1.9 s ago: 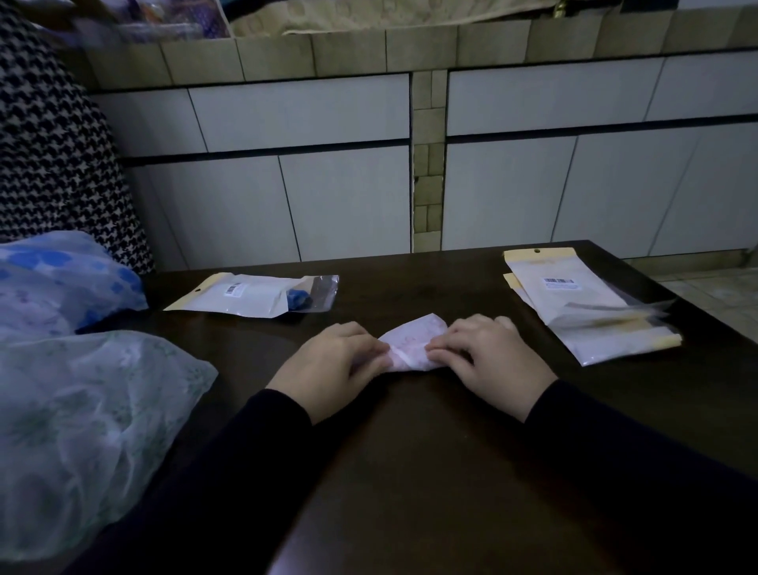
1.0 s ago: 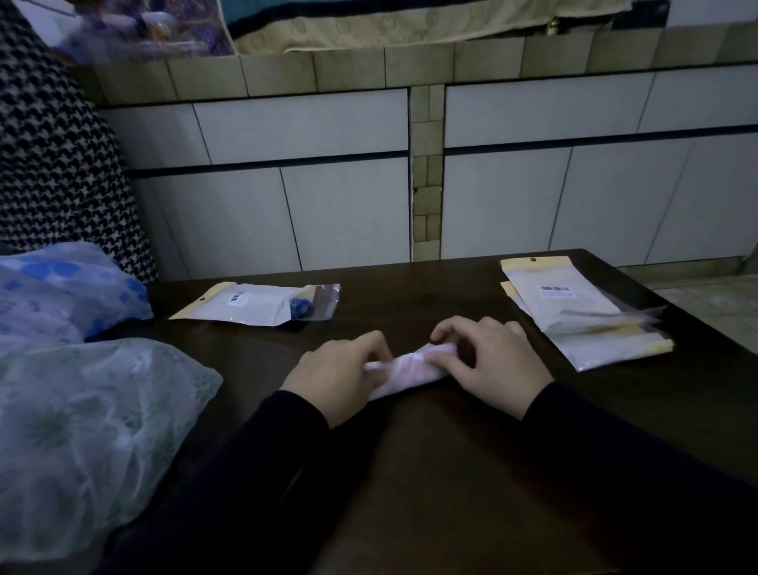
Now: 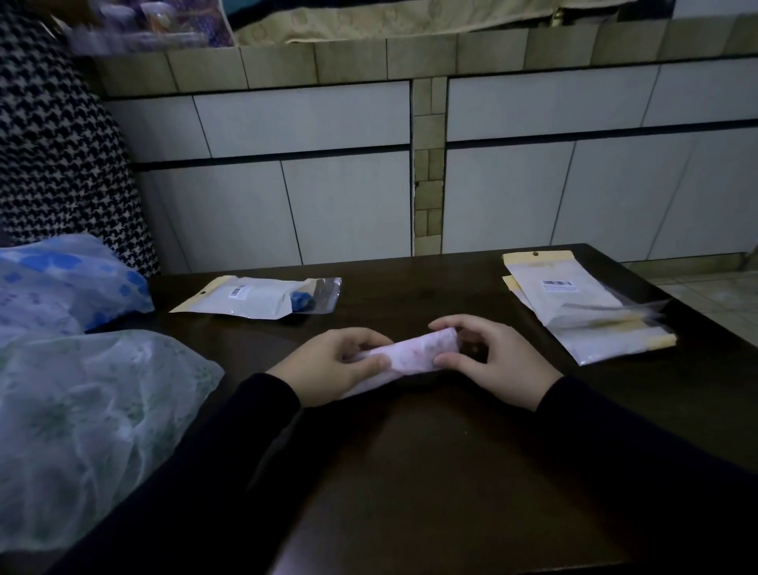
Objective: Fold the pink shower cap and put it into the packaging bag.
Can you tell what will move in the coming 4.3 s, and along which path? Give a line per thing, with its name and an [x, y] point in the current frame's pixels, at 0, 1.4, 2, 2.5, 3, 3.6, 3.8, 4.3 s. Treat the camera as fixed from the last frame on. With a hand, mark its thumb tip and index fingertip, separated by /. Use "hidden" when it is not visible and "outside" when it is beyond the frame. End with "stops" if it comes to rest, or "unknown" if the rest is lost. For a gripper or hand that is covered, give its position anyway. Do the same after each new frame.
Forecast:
pink shower cap: [403, 359] [392, 382] [433, 347] [384, 320] [375, 334] [365, 370] [363, 375] [366, 357]
packaging bag with yellow header: [564, 292] [564, 292] [572, 293] [473, 312] [457, 317] [430, 313] [430, 332] [460, 346]
left hand: [389, 358]/[400, 348] [406, 369]/[414, 358] [432, 332]/[432, 324] [379, 306]/[383, 303] [377, 320]/[382, 324] [377, 348]/[373, 359] [378, 357]/[374, 367] [356, 345]/[340, 350]
right hand: [432, 359]/[424, 324] [431, 341]/[421, 326] [598, 311]/[577, 306] [417, 343]/[420, 303] [423, 362]/[430, 340] [406, 358]/[408, 361] [408, 352]/[396, 338] [413, 350]/[411, 310]

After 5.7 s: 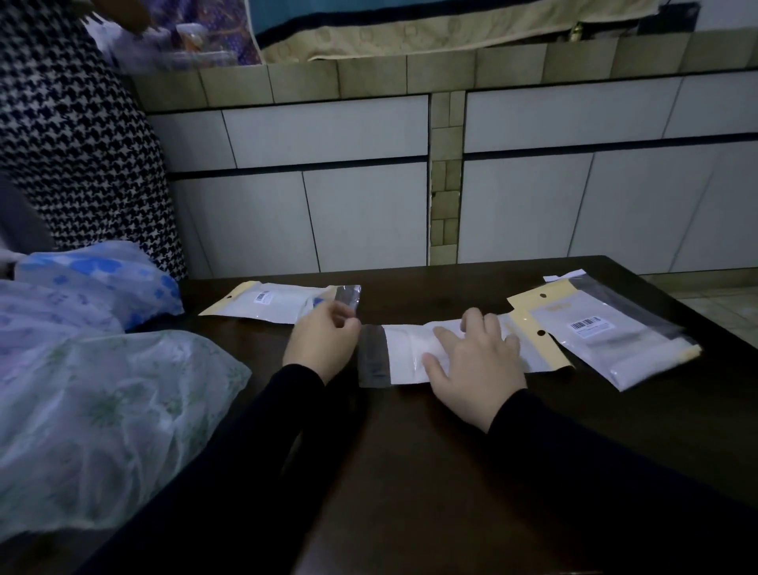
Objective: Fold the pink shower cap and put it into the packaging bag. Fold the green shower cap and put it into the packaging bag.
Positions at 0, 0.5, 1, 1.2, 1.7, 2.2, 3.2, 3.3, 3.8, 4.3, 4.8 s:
green shower cap: [109, 421] [109, 421] [109, 421] [109, 421] [109, 421] [110, 436] [388, 362] [381, 379] [409, 393] [415, 390] [412, 407]
packaging bag with yellow header: [462, 350] [401, 309] [337, 300] [333, 301] [334, 289] stops
packaging bag containing blue cap: [281, 302] [255, 301] [256, 296] [254, 296] [251, 304] stops
left hand: [353, 319]/[351, 312] [318, 310]/[299, 289] [276, 318]/[275, 302] [280, 305]/[271, 284] [222, 288]/[213, 290] [106, 444]/[84, 382] [289, 256]/[291, 277] [299, 273]/[296, 296] [347, 273]/[334, 286] [331, 300]/[327, 328] [345, 291]/[345, 301]
right hand: [422, 346]/[437, 320] [382, 329]/[388, 298] [356, 315]/[333, 295] [348, 304]/[331, 286] [247, 334]/[239, 316] [162, 409]/[174, 398] [429, 265]/[419, 282] [441, 309]/[430, 308] [376, 254]/[378, 262] [437, 255]/[436, 271] [387, 284]/[379, 272]

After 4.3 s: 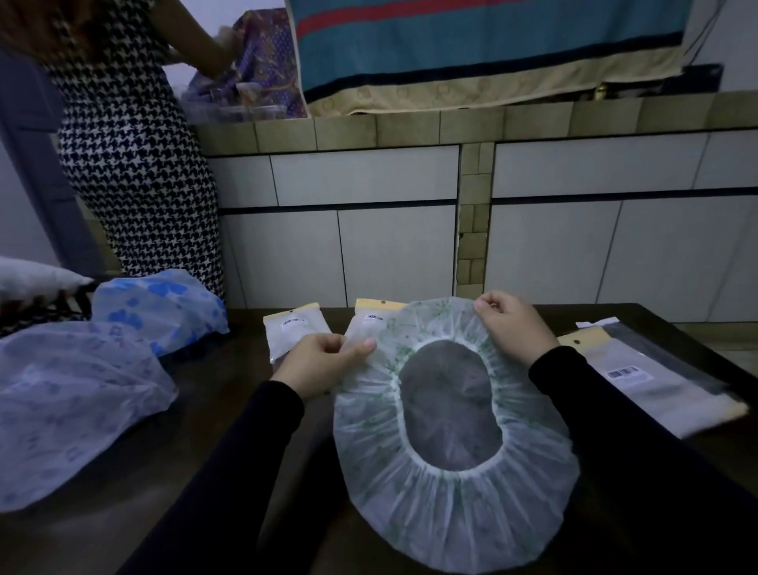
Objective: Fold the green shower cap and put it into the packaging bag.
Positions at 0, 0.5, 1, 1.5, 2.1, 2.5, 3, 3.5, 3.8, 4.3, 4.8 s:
green shower cap: [452, 429] [450, 447] [452, 449] [431, 453] [410, 447] [452, 418] [463, 437] [491, 479] [499, 468] [496, 464] [486, 453]
left hand: [376, 337]/[369, 363] [391, 330]/[390, 339] [382, 331]/[376, 352] [392, 371]/[384, 349] [376, 323]/[372, 337] [395, 359]/[373, 340] [462, 468]/[420, 387] [483, 427]/[453, 367] [500, 454]/[456, 382] [543, 507]/[485, 398] [492, 491]/[465, 401]
right hand: [475, 299]/[473, 313] [427, 324]/[419, 312] [451, 318]/[447, 331] [461, 321]/[458, 333] [448, 318]/[448, 338] [488, 313]/[494, 313] [477, 440]/[498, 387] [475, 403]/[463, 368] [467, 419]/[489, 372] [517, 435]/[511, 398] [531, 466]/[512, 405]

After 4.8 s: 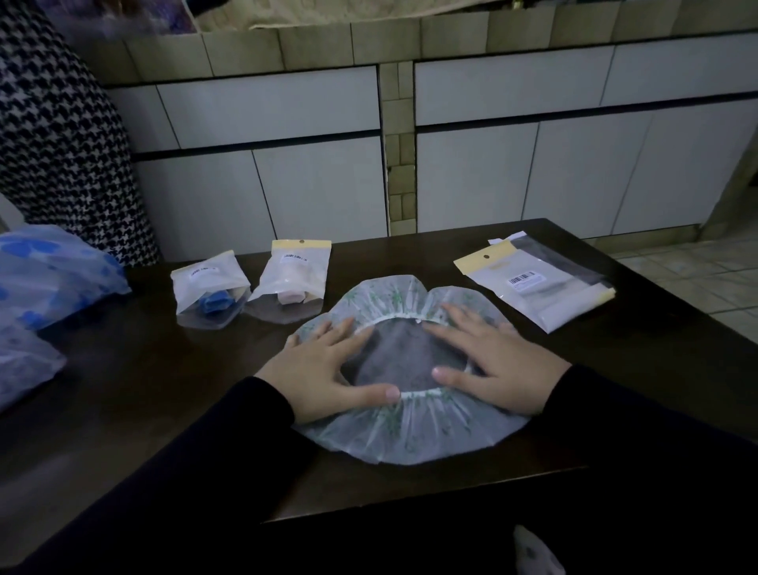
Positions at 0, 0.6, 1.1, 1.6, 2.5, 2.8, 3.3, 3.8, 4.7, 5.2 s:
green shower cap: [405, 368] [403, 370] [388, 330] [381, 336] [377, 335] [378, 343] [384, 347] [397, 358] [379, 345] [379, 330]
left hand: [392, 393]/[377, 321] [333, 431]/[340, 393] [302, 335]/[307, 344] [307, 328]/[297, 346] [367, 347]/[367, 308] [360, 355]/[367, 325] [375, 361]/[379, 323] [406, 381]/[393, 315] [356, 389]/[367, 380] [366, 402]/[378, 366]
right hand: [432, 367]/[418, 318] [499, 439]/[490, 401] [476, 352]/[472, 339] [461, 312]/[463, 314] [384, 345]/[385, 305] [401, 353]/[393, 303] [397, 329]/[413, 307] [403, 311]/[409, 280] [429, 368]/[416, 364] [427, 388]/[414, 379]

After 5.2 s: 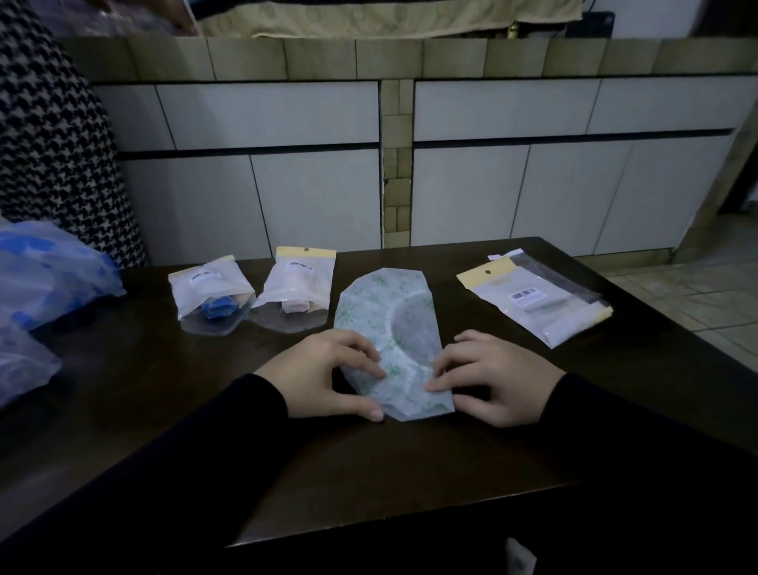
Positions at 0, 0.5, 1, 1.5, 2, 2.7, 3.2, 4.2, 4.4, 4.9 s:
green shower cap: [393, 341] [385, 336] [387, 335] [388, 333] [385, 333] [380, 323] [379, 322] [384, 312] stops
left hand: [383, 413]/[390, 377] [397, 404]/[393, 386] [400, 399]/[392, 397] [406, 386]/[397, 392] [401, 384]/[403, 380] [391, 367]/[386, 374] [377, 338]/[375, 351] [372, 347]/[370, 350] [371, 341]/[368, 343] [376, 339]/[369, 328]
right hand: [440, 400]/[425, 391] [440, 394]/[449, 390] [443, 400]/[457, 398] [444, 381]/[450, 397] [434, 369]/[433, 368] [432, 368]/[439, 365] [414, 337]/[425, 351] [414, 343]/[418, 356] [412, 331]/[418, 349] [409, 335]/[406, 317]

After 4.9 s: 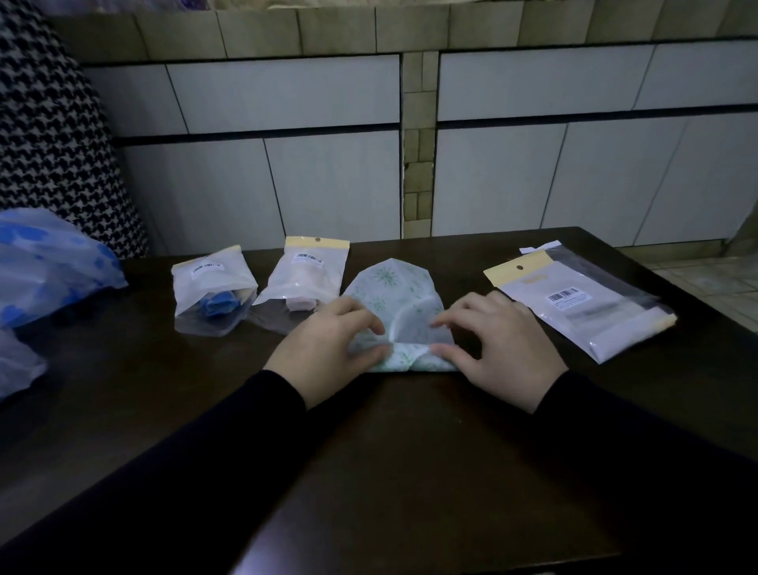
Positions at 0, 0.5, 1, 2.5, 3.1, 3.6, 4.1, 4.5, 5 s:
green shower cap: [398, 320] [393, 319] [400, 325] [403, 329] [400, 329] [398, 339] [405, 338] [403, 339] [406, 359]
left hand: [389, 347]/[381, 334] [384, 374]/[383, 355] [371, 366]/[374, 359] [382, 373]/[382, 355] [370, 370]/[379, 354] [364, 339]/[372, 326] [392, 359]/[391, 337] [377, 363]/[387, 335] [378, 355]/[398, 342]
right hand: [427, 343]/[424, 322] [427, 371]/[428, 360] [442, 359]/[433, 357] [438, 367]/[420, 350] [440, 356]/[429, 349] [431, 329]/[434, 331] [418, 361]/[411, 329] [425, 353]/[412, 332] [433, 350]/[429, 352]

